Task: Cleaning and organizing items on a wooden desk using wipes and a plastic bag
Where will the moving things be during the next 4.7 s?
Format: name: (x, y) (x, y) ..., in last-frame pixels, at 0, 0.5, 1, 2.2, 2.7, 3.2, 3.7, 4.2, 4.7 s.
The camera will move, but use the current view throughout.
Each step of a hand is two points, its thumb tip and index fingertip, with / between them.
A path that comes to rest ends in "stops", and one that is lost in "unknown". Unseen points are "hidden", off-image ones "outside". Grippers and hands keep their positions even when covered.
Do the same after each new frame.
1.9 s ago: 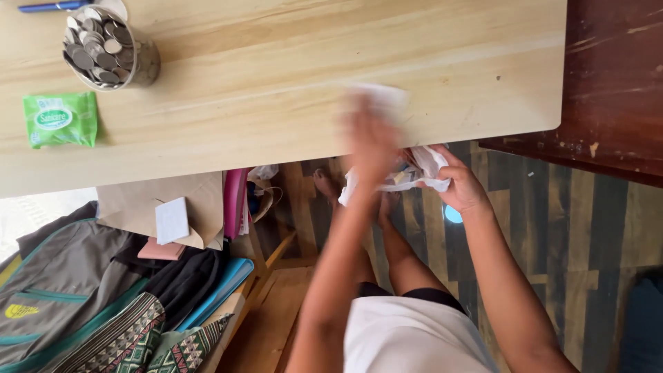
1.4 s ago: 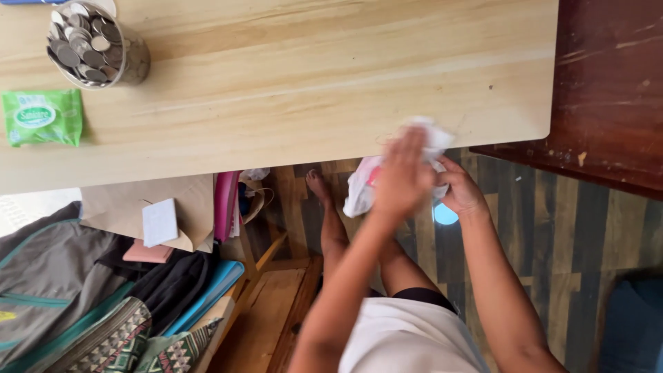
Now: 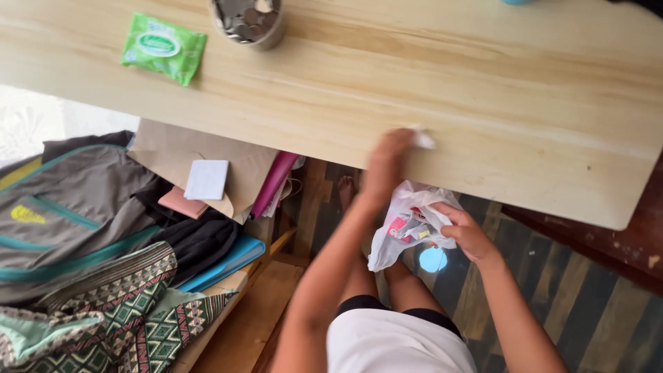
white wet wipe: (420, 139) (320, 105) (380, 110) (400, 4) outside (531, 60) (596, 56) (646, 74) (547, 90)
white plastic bag: (410, 221) (359, 210) (373, 219) (385, 214) (380, 212) (428, 239) (476, 258) (491, 264) (499, 238)
left hand: (391, 150)/(402, 131) (326, 132)/(315, 110) (349, 108)/(342, 85) (405, 40)/(400, 9) outside (541, 92)/(550, 51) (598, 88)/(623, 51) (627, 114)/(657, 86) (553, 131)/(568, 107)
right hand: (441, 233)/(424, 208) (393, 222)/(375, 199) (393, 230)/(376, 208) (419, 238)/(403, 210) (412, 237)/(405, 211) (458, 274)/(459, 244) (511, 297)/(509, 265) (519, 305)/(520, 274) (525, 271)/(533, 245)

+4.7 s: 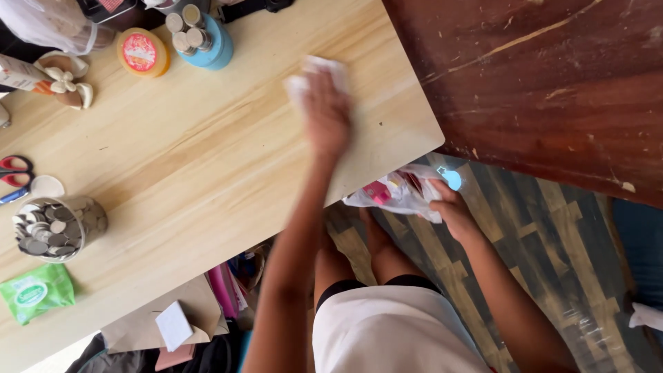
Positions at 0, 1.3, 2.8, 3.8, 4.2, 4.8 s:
white wet wipe: (317, 80) (206, 153) (395, 18) (434, 156) (179, 232) (199, 203)
white plastic bag: (398, 193) (392, 185) (405, 177) (432, 181) (395, 198) (398, 190)
left hand: (350, 103)/(343, 79) (237, 157)/(208, 150) (371, 56)/(377, 17) (415, 179)/(442, 161) (215, 229)/(190, 220) (238, 204)/(211, 195)
right hand: (432, 205)/(425, 177) (431, 183)/(411, 154) (439, 171)/(421, 145) (440, 180)/(428, 161) (433, 197)/(416, 173) (435, 178)/(414, 161)

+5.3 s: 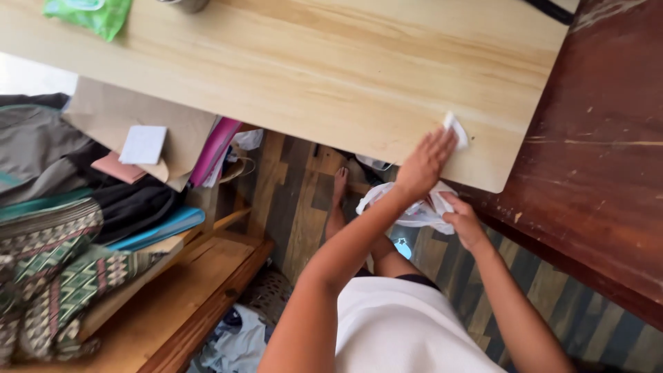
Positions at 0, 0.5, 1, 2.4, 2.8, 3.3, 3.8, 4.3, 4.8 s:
white wet wipe: (454, 132) (358, 169) (347, 114) (364, 70) (399, 160) hidden hidden hidden hidden
white plastic bag: (410, 209) (390, 213) (365, 204) (368, 203) (400, 199) (463, 145) (544, 82) (526, 71) (463, 70)
left hand: (436, 158)/(453, 131) (337, 165)/(359, 154) (357, 129)/(354, 105) (362, 101)/(365, 73) (392, 156)/(401, 145) (504, 154)/(505, 144) (522, 99)/(538, 78) (491, 92)/(504, 79) (448, 77)/(457, 45)
right hand: (444, 216)/(435, 192) (429, 218)/(411, 190) (398, 215)/(383, 188) (401, 222)/(391, 194) (436, 212)/(426, 183) (516, 166)/(521, 112) (608, 91)/(612, 41) (594, 67)/(622, 27) (516, 52)/(569, 3)

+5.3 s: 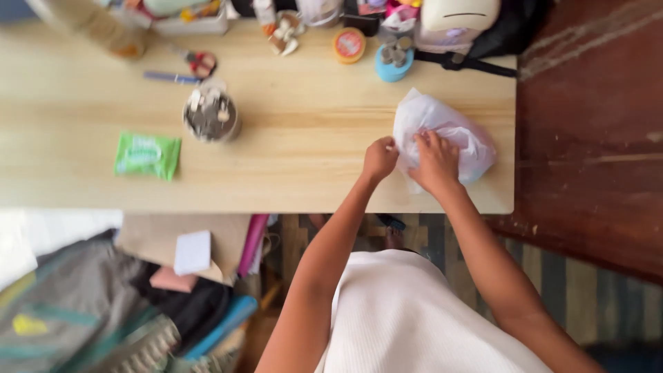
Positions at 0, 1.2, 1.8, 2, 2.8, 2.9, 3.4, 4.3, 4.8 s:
white plastic bag: (443, 140) (415, 118) (374, 131) (379, 128) (380, 124) (385, 129) (404, 152) (402, 121) (421, 114)
left hand: (400, 143)/(396, 142) (439, 120)/(429, 123) (423, 136)/(405, 95) (422, 115)/(419, 101) (407, 110)/(411, 101) (410, 120)/(412, 106) (408, 122)/(415, 105) (373, 140)/(372, 139) (317, 128)/(306, 110)
right hand: (412, 164)/(416, 138) (464, 86)/(475, 73) (430, 106)/(429, 90) (416, 107)/(418, 90) (397, 126)/(415, 112) (403, 119)/(421, 90) (415, 119)/(411, 104) (473, 96)/(477, 100) (375, 106)/(378, 77)

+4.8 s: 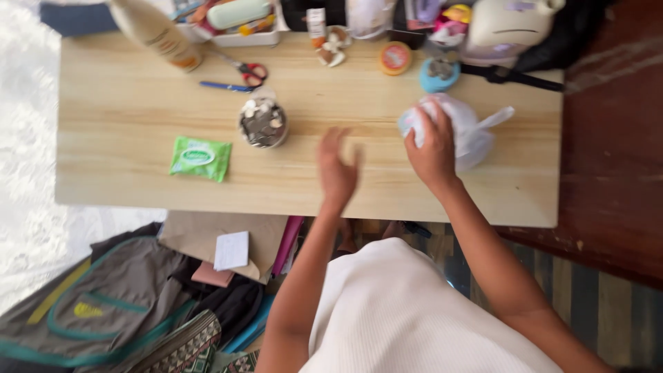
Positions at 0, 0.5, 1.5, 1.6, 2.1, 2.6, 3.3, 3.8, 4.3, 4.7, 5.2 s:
clear cup of coins: (263, 122) (263, 122) (341, 105) (350, 96) (363, 62) (359, 51) stops
red-handled scissors: (246, 69) (246, 69) (246, 69) (246, 69) (246, 69) (246, 69) (237, 81) (234, 23) outside outside outside
blue pen: (226, 86) (226, 86) (226, 86) (226, 86) (226, 86) (226, 86) (219, 96) (207, 41) (218, 55) (232, 97) (309, 148)
small round translucent lid: (264, 95) (264, 95) (264, 95) (264, 95) (264, 95) (264, 95) (264, 95) (264, 95) (264, 95) (264, 95) (337, 153)
left hand: (354, 149)/(345, 132) (235, 138)/(237, 131) (319, 105)/(325, 97) (328, 96)/(333, 88) (341, 65)/(345, 57) (239, 87)/(237, 72) (225, 95)/(221, 89) (210, 24)/(217, 33) (219, 45)/(229, 51) (241, 99)/(233, 98) (321, 150)/(319, 154)
right hand: (412, 131)/(419, 105) (305, 116)/(304, 107) (369, 116)/(370, 109) (377, 108)/(377, 101) (391, 71)/(391, 65) (372, 82)/(373, 79) (239, 101)/(242, 79) (247, 36)/(237, 15) (232, 2)/outside (261, 89)/(261, 75) (348, 150)/(350, 144)

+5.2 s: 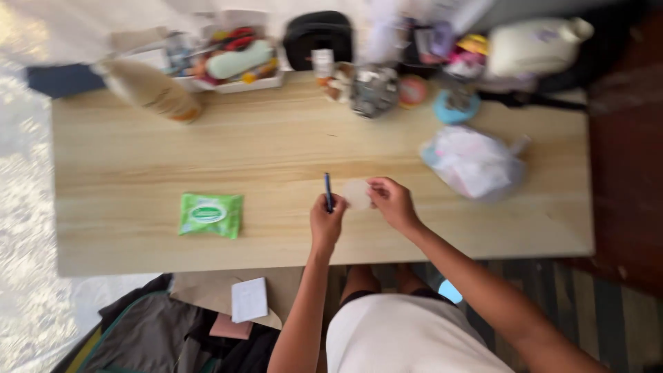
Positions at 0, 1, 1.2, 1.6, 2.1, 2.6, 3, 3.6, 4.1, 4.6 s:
white plastic bag: (473, 163) (473, 163) (473, 163) (460, 145) (468, 182) (459, 185) (458, 194) (458, 205) (459, 208) (459, 195)
blue pen: (328, 194) (544, 150) (550, 160) stops
small round translucent lid: (357, 194) (555, 216) (547, 201) hidden hidden hidden hidden hidden hidden hidden
left hand: (342, 195)/(340, 199) (558, 180)/(558, 163) (560, 196)/(558, 185) (447, 153)/(448, 151) (476, 182)/(472, 181) (468, 195)/(466, 196) (456, 206)/(456, 203) (473, 213)/(464, 210) (474, 205)/(468, 193) (460, 201)/(460, 199)
right hand: (370, 189)/(369, 182) (579, 224)/(582, 217) (567, 209)/(569, 200) (490, 146)/(500, 136) (501, 178)/(509, 172) (492, 185)/(498, 176) (483, 182)/(483, 177) (477, 197)/(481, 192) (469, 197)/(468, 189) (477, 188)/(473, 182)

